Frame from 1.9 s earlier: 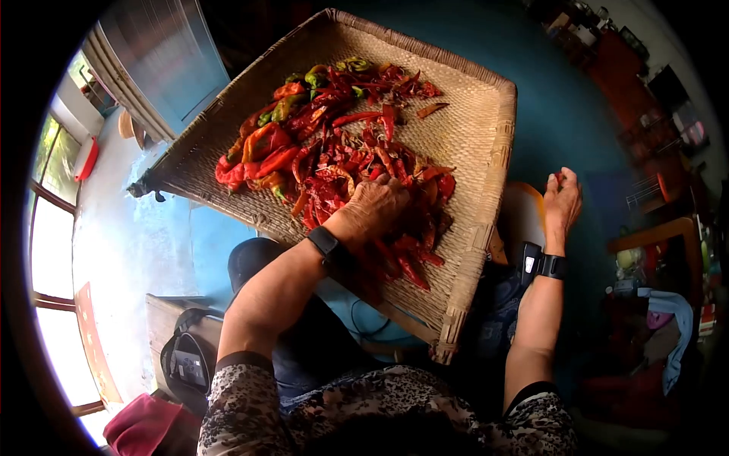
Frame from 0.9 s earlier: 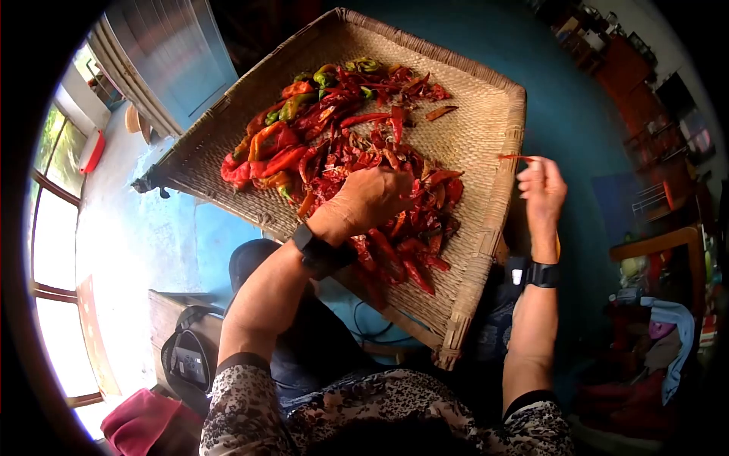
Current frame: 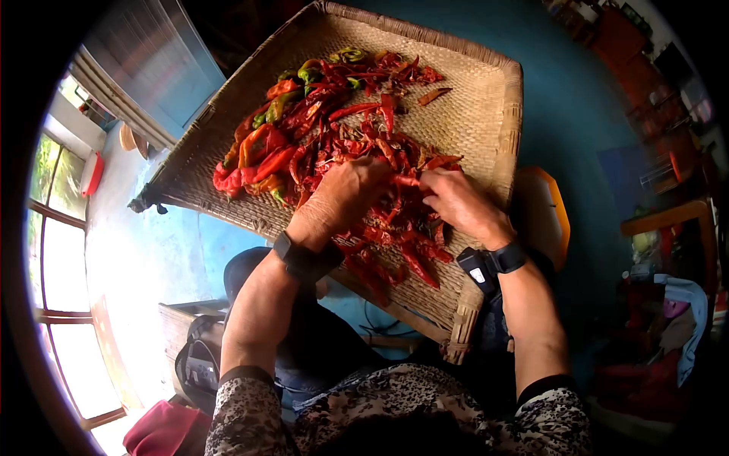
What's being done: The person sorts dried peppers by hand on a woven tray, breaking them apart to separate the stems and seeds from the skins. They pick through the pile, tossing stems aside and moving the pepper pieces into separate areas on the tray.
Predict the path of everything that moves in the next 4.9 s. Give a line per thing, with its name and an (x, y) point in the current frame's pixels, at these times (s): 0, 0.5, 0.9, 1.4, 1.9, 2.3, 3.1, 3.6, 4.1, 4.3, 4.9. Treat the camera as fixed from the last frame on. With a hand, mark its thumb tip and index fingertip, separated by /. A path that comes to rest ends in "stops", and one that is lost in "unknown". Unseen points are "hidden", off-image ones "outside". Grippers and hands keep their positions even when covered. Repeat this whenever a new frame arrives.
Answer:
orange-red dried pepper: (407, 180) (399, 138) (393, 141) (427, 157) (544, 155) hidden hidden hidden hidden hidden hidden
left hand: (385, 191)/(387, 183) (393, 149)/(395, 137) (396, 148)/(395, 143) (412, 171)/(414, 161) (381, 157)/(381, 141) (392, 151)/(383, 114) (390, 167)/(399, 159) (383, 151)/(394, 142) (379, 159)/(378, 156) (369, 160)/(369, 154) (370, 154)/(365, 151)
right hand: (427, 196)/(425, 185) (470, 158)/(471, 153) (543, 141)/(550, 131) (418, 156)/(418, 150) (557, 134)/(560, 130) (453, 164)/(440, 134) (501, 139)/(504, 146) (551, 142)/(564, 126) (434, 183)/(432, 180) (427, 195)/(430, 185) (411, 188)/(412, 182)

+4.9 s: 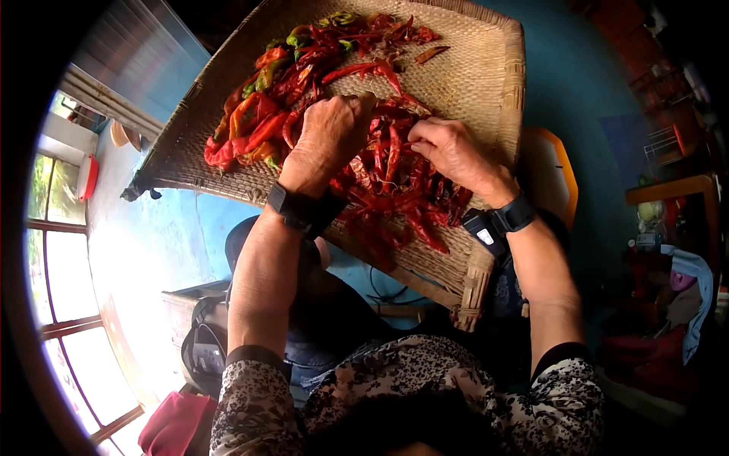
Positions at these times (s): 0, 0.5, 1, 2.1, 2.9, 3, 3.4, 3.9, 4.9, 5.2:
small dark red pepper: hidden hidden hidden hidden hidden hidden (431, 136) (557, 110) hidden hidden
left hand: (366, 111)/(361, 108) (372, 118)/(361, 118) (398, 117)/(392, 113) (384, 135)/(382, 122) (378, 117)/(383, 110) (381, 118)/(387, 111) (422, 124)/(425, 119) (411, 156)/(414, 136) (311, 134)/(300, 122) (355, 137)/(361, 115)
right hand: (413, 144)/(413, 138) (539, 95)/(534, 87) (457, 115)/(456, 99) (451, 120)/(448, 97) (566, 99)/(565, 90) (572, 115)/(581, 105) (428, 146)/(427, 128) (554, 113)/(561, 116) (587, 109)/(568, 94) (457, 81)/(442, 79)

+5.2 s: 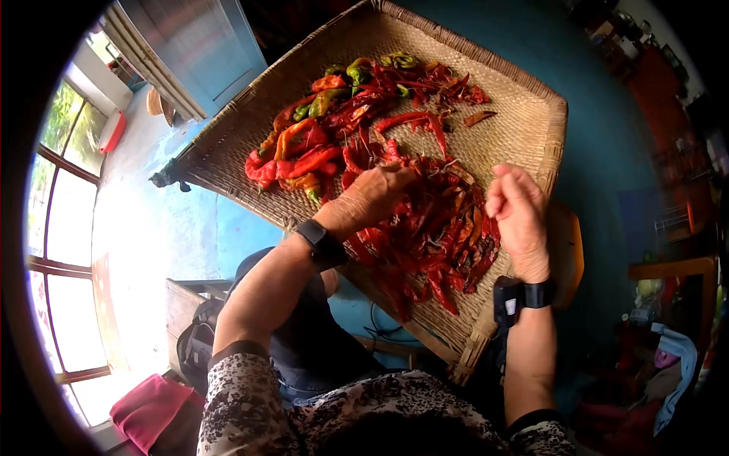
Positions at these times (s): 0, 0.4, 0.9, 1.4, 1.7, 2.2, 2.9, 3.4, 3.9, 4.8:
long curled red pepper: hidden hidden hidden hidden hidden hidden (470, 167) (409, 95) (353, 148) (353, 148)
handful of dried red peppers: (352, 117) (369, 113) (413, 208) hidden hidden hidden hidden hidden hidden hidden
slender dark red pepper: hidden hidden (457, 174) (469, 175) (544, 162) hidden hidden hidden hidden hidden
left hand: (398, 191)/(408, 171) (369, 119)/(359, 90) (426, 187)/(445, 165) (456, 175)/(459, 165) (430, 128)/(430, 117) (422, 167)/(419, 159) (441, 156)/(444, 139) (389, 105)/(385, 96) (391, 170)/(399, 154) (433, 148)/(428, 144)
right hand: (508, 172)/(495, 165) (472, 180)/(463, 177) (463, 189)/(465, 165) (482, 183)/(479, 171) (553, 168)/(553, 163) (520, 196)/(524, 181) (464, 199)/(462, 197) (450, 204)/(445, 184) (440, 210)/(450, 208) (579, 206)/(585, 208)

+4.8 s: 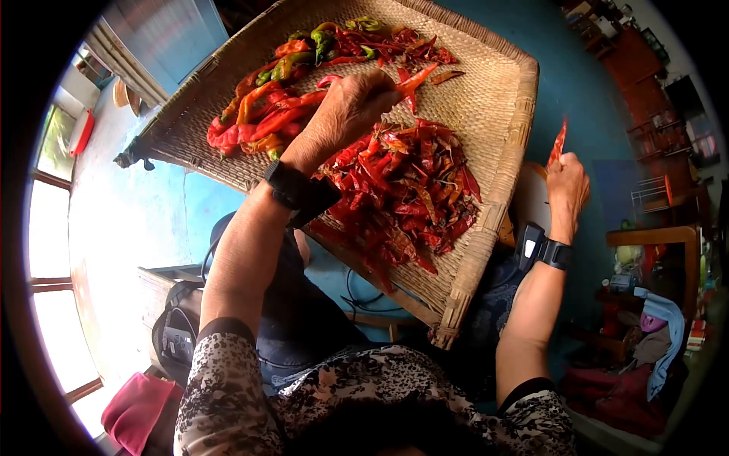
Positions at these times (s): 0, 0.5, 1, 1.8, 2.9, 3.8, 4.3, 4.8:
pointed orange-red pepper: (415, 81) (463, 123) (559, 169) hidden hidden hidden hidden hidden
left hand: (397, 94)/(392, 92) (440, 135)/(438, 123) (376, 132)/(379, 129) (357, 120)/(358, 111) (346, 143)/(347, 136) (298, 147)/(300, 142) (317, 143)/(325, 139) (420, 143)/(422, 130)
right hand: (555, 159)/(561, 161) (458, 119)/(456, 125) (573, 158)/(584, 152) (523, 122)/(524, 114) (416, 153)/(413, 145) (405, 201)/(393, 192) (419, 190)/(408, 185) (449, 167)/(444, 154)

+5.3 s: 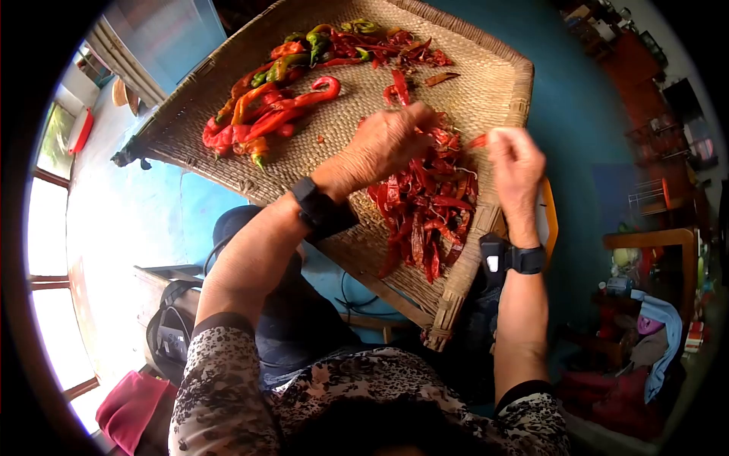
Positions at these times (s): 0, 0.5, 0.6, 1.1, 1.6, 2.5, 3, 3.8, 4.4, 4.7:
tapered dried red pepper: hidden hidden hidden hidden hidden (444, 142) (521, 136) hidden hidden hidden
yellowish dried pepper: hidden hidden hidden hidden hidden hidden hidden (436, 122) (448, 119) (469, 138)
left hand: (425, 134)/(428, 122) (411, 149)/(417, 144) (415, 145)/(416, 140) (417, 155)/(426, 146) (401, 151)/(406, 149) (431, 150)/(433, 144) (427, 178)/(435, 160) (422, 134)/(429, 125) (426, 132)/(431, 125) (454, 161)/(457, 152)
right hand: (491, 129)/(489, 132) (454, 161)/(458, 144) (429, 165)/(434, 150) (539, 137)/(538, 135) (457, 201)/(457, 190) (519, 154)/(528, 141) (525, 133)/(529, 145) (422, 141)/(426, 130) (533, 157)/(545, 145) (453, 147)/(460, 154)

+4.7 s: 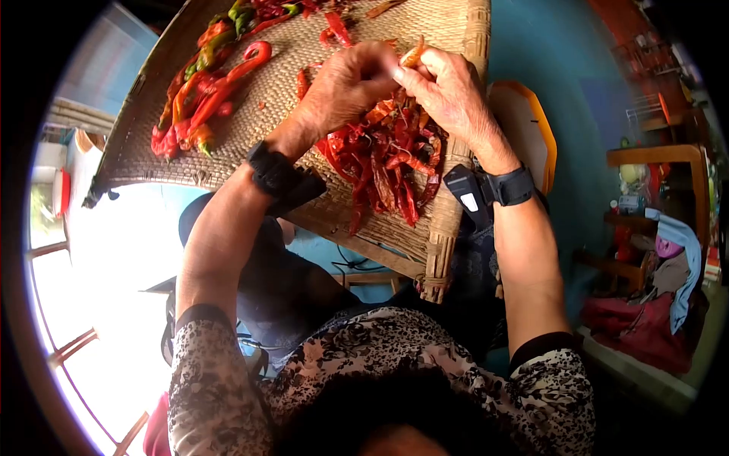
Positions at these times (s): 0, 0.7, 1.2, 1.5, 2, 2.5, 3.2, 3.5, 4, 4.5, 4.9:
small dried red pepper: hidden hidden (379, 72) (531, 61) hidden hidden hidden hidden hidden hidden hidden
slim dried red pepper: hidden hidden hidden hidden (381, 56) (531, 64) hidden hidden hidden hidden hidden
thin dried red pepper: hidden hidden hidden hidden hidden hidden (356, 65) (373, 81) hidden hidden hidden
bright red dried pepper: hidden hidden hidden hidden hidden hidden hidden hidden hidden (375, 93) (516, 52)
left hand: (399, 83)/(402, 72) (382, 98)/(392, 84) (363, 79)/(368, 66) (357, 77)/(363, 70) (380, 82)/(386, 44) (338, 101)/(336, 70) (352, 73)/(349, 52) (355, 74)/(350, 58) (370, 74)/(367, 63) (354, 70)/(349, 55) (319, 98)/(324, 87)
right hand: (395, 68)/(409, 74) (436, 80)/(432, 64) (392, 71)/(402, 75) (539, 56)/(543, 55) (381, 61)/(386, 51) (556, 53)/(561, 48) (362, 86)/(357, 53) (393, 77)/(399, 68) (493, 62)/(500, 38) (381, 85)/(383, 69) (529, 53)/(526, 46)

